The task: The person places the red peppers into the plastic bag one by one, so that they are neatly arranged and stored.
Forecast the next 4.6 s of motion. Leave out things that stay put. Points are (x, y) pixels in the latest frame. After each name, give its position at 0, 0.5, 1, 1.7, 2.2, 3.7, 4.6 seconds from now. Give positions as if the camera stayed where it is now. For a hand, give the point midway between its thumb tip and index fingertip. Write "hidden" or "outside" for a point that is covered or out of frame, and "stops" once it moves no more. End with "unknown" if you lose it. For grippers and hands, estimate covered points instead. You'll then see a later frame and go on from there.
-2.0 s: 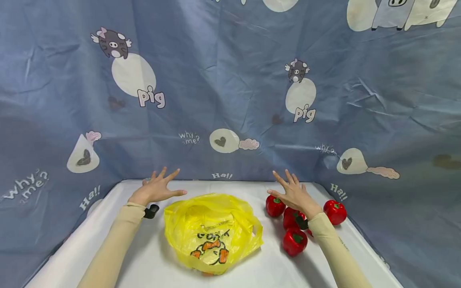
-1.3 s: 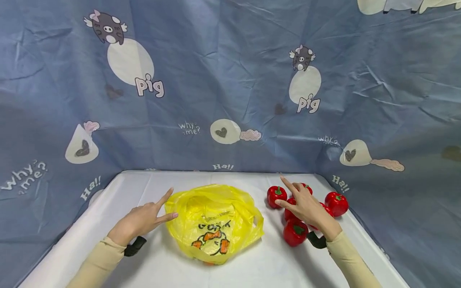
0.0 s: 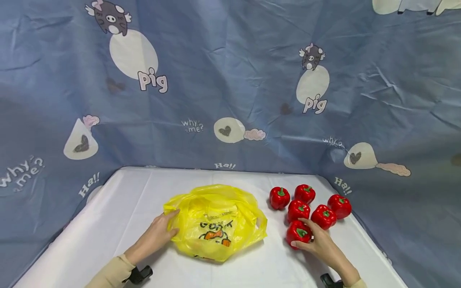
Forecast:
red bell pepper: (298, 234) (299, 235) (300, 234) (299, 235) (298, 234) (292, 228) (255, 200)
right hand: (290, 230) (292, 233) (295, 233) (293, 234) (293, 233) (287, 228) (250, 199)

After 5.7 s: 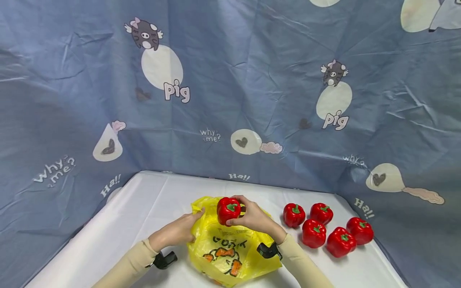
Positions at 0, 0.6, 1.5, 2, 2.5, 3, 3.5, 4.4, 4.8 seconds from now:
red bell pepper: (229, 211) (219, 214) (217, 217) stops
right hand: (223, 210) (213, 214) (211, 217) (220, 218) (239, 219) (259, 231) (285, 229) (308, 216) (307, 218)

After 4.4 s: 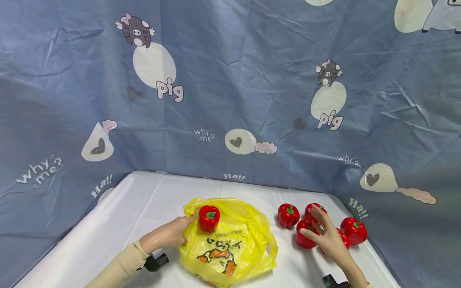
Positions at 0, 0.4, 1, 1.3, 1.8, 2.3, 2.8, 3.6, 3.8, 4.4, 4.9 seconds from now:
right hand: (302, 217) (301, 218) (303, 221) (304, 223) (305, 225) (307, 229) (302, 229) (298, 228) (298, 230) (298, 230) (298, 226)

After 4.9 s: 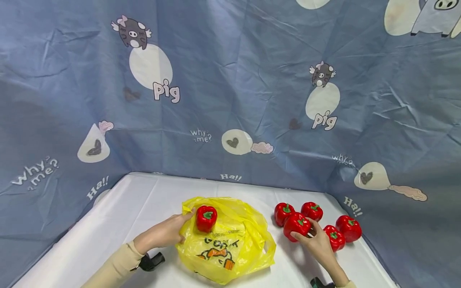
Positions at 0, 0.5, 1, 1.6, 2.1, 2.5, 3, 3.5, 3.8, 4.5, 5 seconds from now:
red bell pepper: (297, 227) (285, 218) (258, 212) (239, 210) (226, 214) (217, 223) (210, 233) (205, 239) stops
right hand: (294, 224) (282, 215) (254, 210) (234, 208) (222, 213) (213, 219) (206, 229) (202, 236) stops

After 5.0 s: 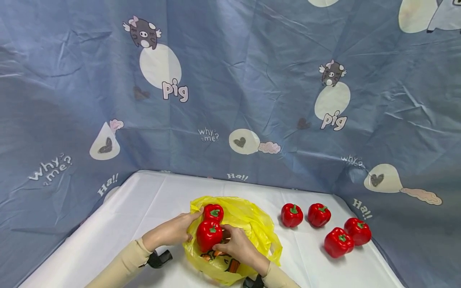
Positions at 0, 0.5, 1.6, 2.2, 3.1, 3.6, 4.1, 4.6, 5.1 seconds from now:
right hand: (209, 236) (211, 237) (236, 226) (257, 216) (283, 205) (293, 201) (295, 201) (295, 202) (290, 208)

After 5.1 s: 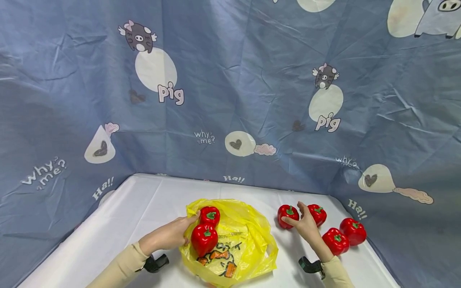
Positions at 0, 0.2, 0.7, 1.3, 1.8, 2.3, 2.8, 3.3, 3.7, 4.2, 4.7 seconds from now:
red bell pepper: (288, 217) (288, 216) (288, 216) (288, 216) (286, 214) (283, 210) (277, 209) (266, 210) (255, 217) (242, 229) (232, 242)
right hand: (286, 210) (285, 211) (285, 214) (284, 216) (283, 215) (280, 211) (274, 209) (262, 210) (251, 216) (237, 229) (228, 241)

